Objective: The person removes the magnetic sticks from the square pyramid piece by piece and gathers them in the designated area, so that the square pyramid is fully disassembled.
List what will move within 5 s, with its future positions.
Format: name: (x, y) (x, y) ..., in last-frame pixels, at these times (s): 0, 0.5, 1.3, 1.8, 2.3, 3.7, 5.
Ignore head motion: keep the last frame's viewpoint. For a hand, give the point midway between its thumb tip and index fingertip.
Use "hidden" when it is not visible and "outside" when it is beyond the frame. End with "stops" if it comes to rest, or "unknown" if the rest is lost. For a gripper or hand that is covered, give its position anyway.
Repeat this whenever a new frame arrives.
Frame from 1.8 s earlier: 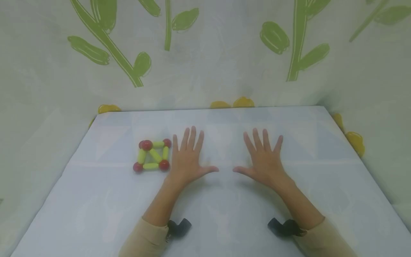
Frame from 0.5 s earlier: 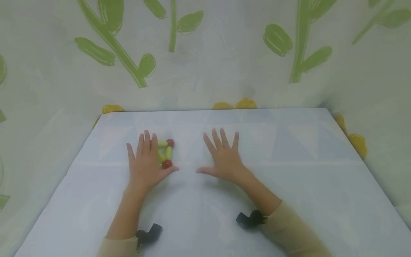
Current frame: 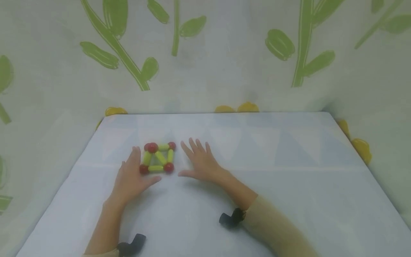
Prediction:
magnetic frame of green sticks and red balls: (158, 158) (159, 158) (168, 159) (179, 160) (190, 159) (229, 164) (232, 167)
red magnetic ball: (152, 148) (153, 147) (162, 149) (173, 148) (186, 147) (229, 152) (232, 154)
light green magnetic stick: (163, 147) (163, 147) (172, 147) (183, 147) (195, 146) (236, 151) hidden
light green magnetic stick: (161, 158) (161, 157) (170, 159) (182, 158) (194, 158) (236, 163) (240, 168)
light green magnetic stick: (147, 158) (148, 159) (156, 160) (167, 159) (180, 159) (222, 163) (225, 165)
left hand: (148, 162) (144, 167) (152, 170) (163, 170) (175, 169) (217, 174) (224, 168)
right hand: (178, 158) (167, 166) (174, 169) (185, 168) (197, 168) (239, 174) (228, 155)

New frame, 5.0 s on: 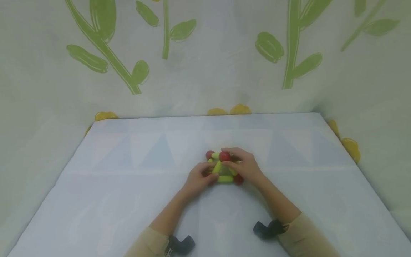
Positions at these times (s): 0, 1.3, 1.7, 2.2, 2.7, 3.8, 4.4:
magnetic frame of green sticks and red balls: (223, 169) (224, 179) (225, 178) (231, 177) (227, 184) (225, 180) (223, 177)
red magnetic ball: (224, 156) (223, 167) (229, 158) (235, 153) (224, 163) (243, 149) (258, 135)
light green magnetic stick: (232, 171) (224, 191) (228, 190) (244, 189) (245, 191) (242, 188) (238, 184)
light green magnetic stick: (217, 168) (213, 172) (212, 171) (216, 178) (213, 191) (212, 189) (209, 184)
left hand: (217, 170) (215, 173) (213, 174) (216, 183) (213, 168) (212, 165) (210, 160)
right hand: (221, 157) (218, 169) (223, 160) (230, 153) (219, 165) (239, 151) (254, 135)

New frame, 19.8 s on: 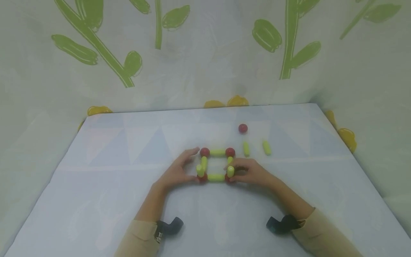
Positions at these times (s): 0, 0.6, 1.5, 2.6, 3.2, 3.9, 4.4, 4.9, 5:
light green magnetic stick: (231, 171) (233, 166) (243, 149) (280, 139) (281, 147) stops
right hand: (226, 177) (229, 171) (239, 152) (279, 138) (280, 147) (283, 141) (262, 142) (226, 169) (220, 175)

